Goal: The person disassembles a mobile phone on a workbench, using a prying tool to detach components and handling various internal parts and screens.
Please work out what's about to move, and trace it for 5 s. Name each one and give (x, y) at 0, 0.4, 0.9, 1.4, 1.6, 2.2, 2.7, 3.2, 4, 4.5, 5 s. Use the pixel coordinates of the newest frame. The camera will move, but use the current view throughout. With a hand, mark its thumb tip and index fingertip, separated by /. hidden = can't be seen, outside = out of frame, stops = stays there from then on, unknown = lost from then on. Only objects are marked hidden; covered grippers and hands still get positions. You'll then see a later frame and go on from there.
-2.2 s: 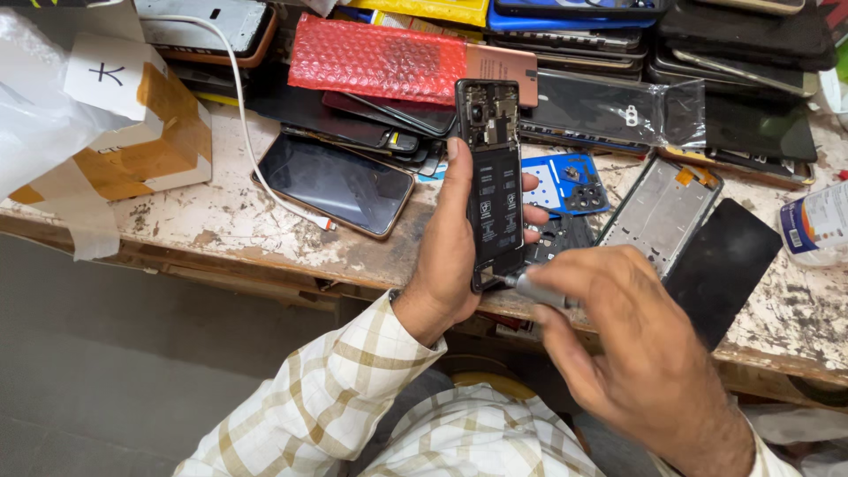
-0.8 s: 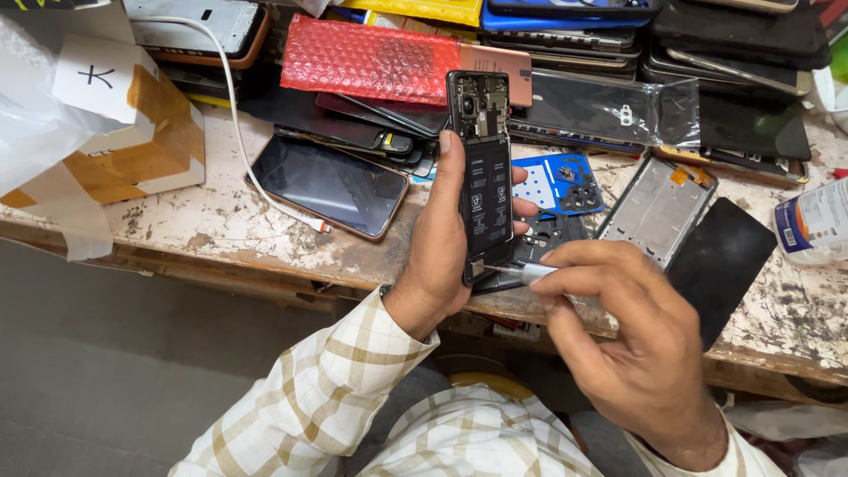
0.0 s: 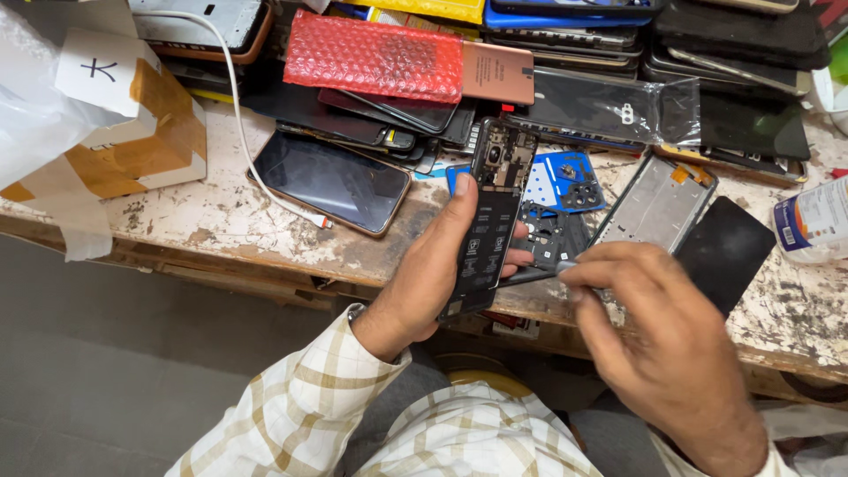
opened black smartphone with exposed battery: (488, 219) (480, 186) (487, 177) (490, 174) (491, 173) (490, 169) (489, 164) (480, 200) (464, 200) (469, 193) (505, 202)
silver precision screwdriver: (564, 269) (530, 300) (533, 301) (534, 293) (533, 288) (539, 283) (532, 282) (558, 266) (796, 279) (766, 268) (779, 286)
left hand: (457, 180)/(515, 207) (422, 144)/(513, 166) (437, 139)/(523, 162) (442, 138)/(523, 160) (447, 134)/(528, 167) (448, 131)/(529, 165) (445, 127)/(523, 156) (443, 168)/(506, 195) (404, 150)/(508, 177) (427, 156)/(497, 154) (516, 194)/(574, 168)
right hand: (582, 299)/(578, 275) (544, 320)/(551, 298) (527, 317)/(539, 283) (538, 309)/(541, 276) (545, 311)/(534, 283) (540, 309)/(559, 260) (550, 307)/(542, 282) (577, 282)/(570, 261) (785, 295)/(804, 300) (755, 278)/(780, 293) (761, 364)/(777, 363)

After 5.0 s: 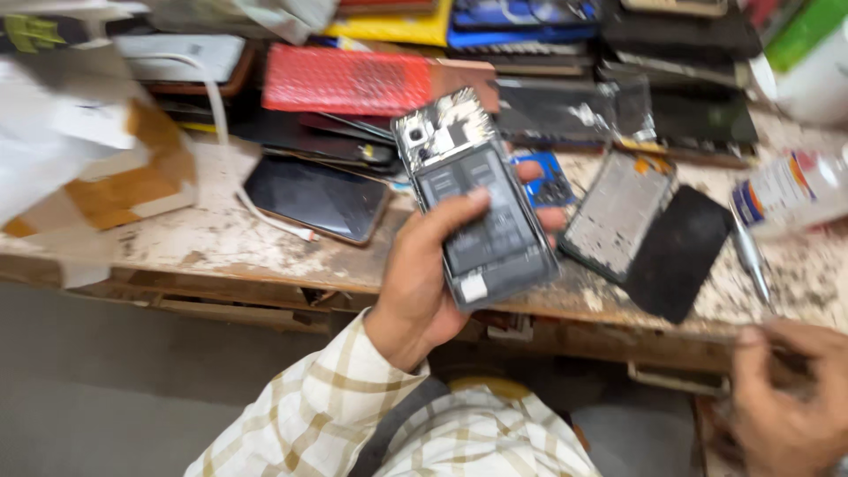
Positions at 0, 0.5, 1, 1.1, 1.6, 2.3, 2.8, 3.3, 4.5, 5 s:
opened black smartphone with exposed battery: (474, 199) (630, 412) (605, 408) (597, 402) (574, 377) (576, 381) (573, 391) (571, 394) (579, 428) (581, 405)
left hand: (482, 190)/(535, 163) (618, 445)/(653, 435) (603, 437)/(629, 426) (601, 426)/(622, 417) (583, 387)/(601, 381) (586, 388)/(602, 382) (575, 378)/(597, 392) (570, 384)/(592, 398) (582, 423)/(609, 443) (580, 392)/(604, 407)
right hand: (740, 340)/(755, 337) outside outside outside outside outside outside/(567, 472) outside outside outside/(599, 474)

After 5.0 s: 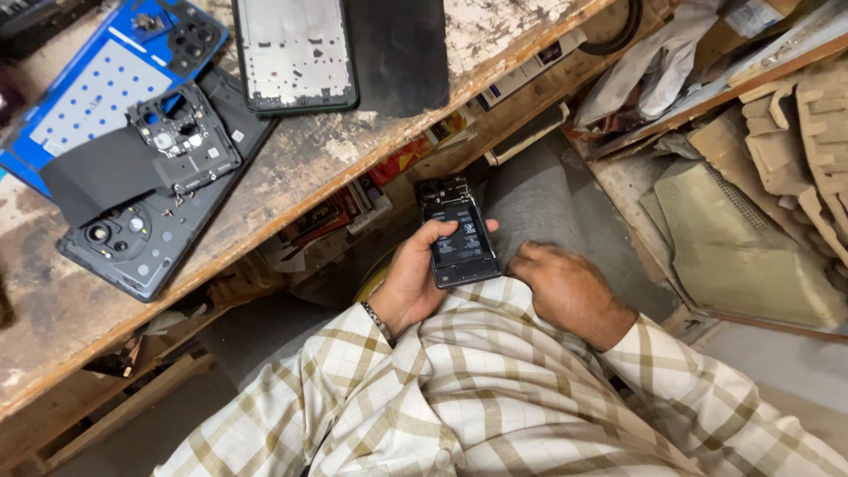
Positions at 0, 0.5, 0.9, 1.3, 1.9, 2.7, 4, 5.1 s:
opened black smartphone with exposed battery: (458, 233) (459, 236) (465, 235) (469, 240) (469, 239) (470, 238) (469, 239) (448, 96)
left hand: (449, 225)/(479, 218) (452, 232)/(473, 220) (464, 237)/(468, 223) (469, 241)/(470, 227) (469, 242)/(471, 227) (470, 242)/(471, 226) (471, 244)/(469, 228) (459, 176)/(438, 125)
right hand: (530, 284)/(510, 271) (513, 293)/(493, 279) (541, 297)/(536, 277) (535, 295)/(548, 287) (535, 296)/(548, 289) (536, 296)/(555, 293) (533, 294)/(558, 292) (535, 203)/(518, 143)

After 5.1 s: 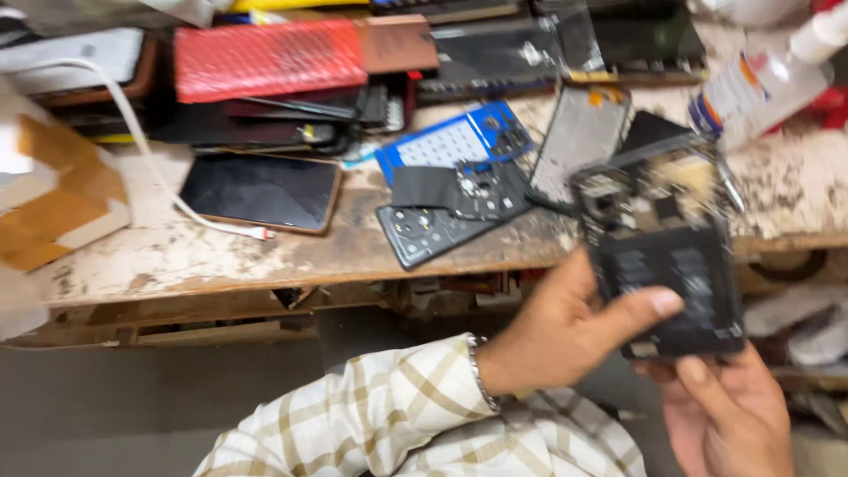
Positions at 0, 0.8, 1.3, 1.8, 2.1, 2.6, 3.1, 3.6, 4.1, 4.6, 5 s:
opened black smartphone with exposed battery: (659, 246) (382, 114) (372, 123) (366, 123) (340, 127) (320, 130) (407, 141) (412, 147) (405, 144) (425, 150) (419, 146)
small SIM card tray: hidden hidden (472, 174) (476, 166) (464, 183) (441, 216) stops
left hand: (662, 302)/(657, 262) (397, 134)/(382, 101) (384, 136)/(374, 109) (384, 137)/(369, 108) (365, 144)/(340, 114) (344, 147)/(322, 117) (419, 163)/(409, 124) (382, 142)/(459, 108) (378, 133)/(451, 112) (417, 145)/(446, 125) (413, 130)/(449, 117)
right hand: (685, 361)/(686, 306) (499, 155)/(498, 150) (488, 157)/(483, 158) (494, 155)/(485, 146) (481, 184)/(478, 175) (489, 208)/(470, 190) (514, 204)/(507, 183) (515, 212)/(508, 193) (495, 221)/(497, 194) (487, 243)/(495, 206) (481, 240)/(488, 204)

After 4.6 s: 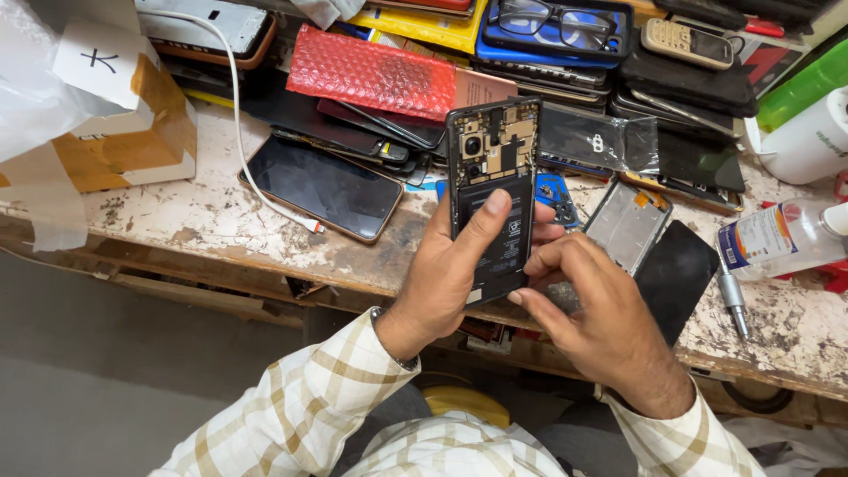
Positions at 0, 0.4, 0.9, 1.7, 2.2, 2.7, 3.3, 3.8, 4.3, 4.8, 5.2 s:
opened black smartphone with exposed battery: (492, 201) (488, 196) (501, 198) (466, 184) (329, 167) (198, 205) (242, 199) (274, 221) (247, 189) (440, 212) (453, 215)
thin metal prying blade: hidden hidden hidden hidden hidden hidden hidden hidden hidden (576, 292) (554, 288)
left hand: (492, 197)/(518, 186) (491, 183)/(522, 179) (505, 189)/(528, 180) (456, 167)/(520, 172) (324, 183)/(389, 161) (138, 236)/(222, 166) (207, 225)/(272, 170) (252, 237)/(310, 183) (216, 222)/(299, 173) (386, 233)/(492, 205) (408, 252)/(512, 222)
right hand: (518, 299)/(536, 269) (515, 296)/(533, 266) (512, 306)/(523, 274) (526, 274)/(533, 235) (644, 298)/(644, 285) (630, 265)/(625, 257) (456, 78)/(455, 61) outside unknown

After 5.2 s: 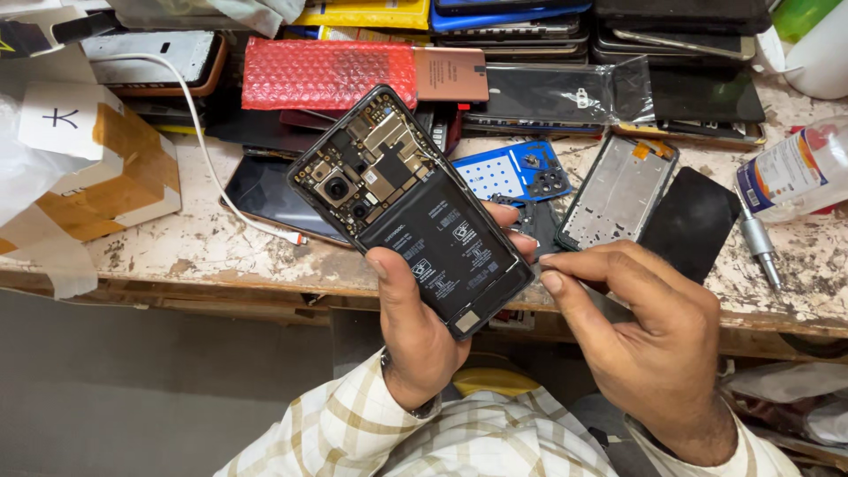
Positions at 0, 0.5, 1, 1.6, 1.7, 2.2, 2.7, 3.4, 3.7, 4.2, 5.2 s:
opened black smartphone with exposed battery: (412, 212) (408, 211) (403, 216) (405, 216) (404, 215) (410, 211) (400, 214) (475, 312) (480, 365) (490, 361) (489, 372)
thin metal prying blade: (537, 269) (532, 264) (524, 262) (524, 259) (522, 259) (523, 266) (540, 266) (566, 292) (550, 309) (564, 282) (545, 294)
left hand: (364, 259)/(482, 207) (376, 262)/(474, 203) (382, 268)/(471, 204) (390, 269)/(467, 203) (392, 268)/(468, 202) (387, 240)/(463, 205) (372, 232)/(454, 190) (353, 258)/(509, 280) (496, 334)/(544, 310) (506, 333)/(547, 286) (513, 342)/(541, 300)
right hand: (554, 276)/(554, 257) (547, 276)/(555, 257) (536, 274)/(546, 260) (537, 271)/(546, 258) (534, 271)/(543, 258) (533, 269)/(532, 269) (545, 270)/(541, 263) (582, 296)/(580, 301) (563, 307)/(556, 307) (580, 292)/(581, 273) (562, 303)/(567, 294)

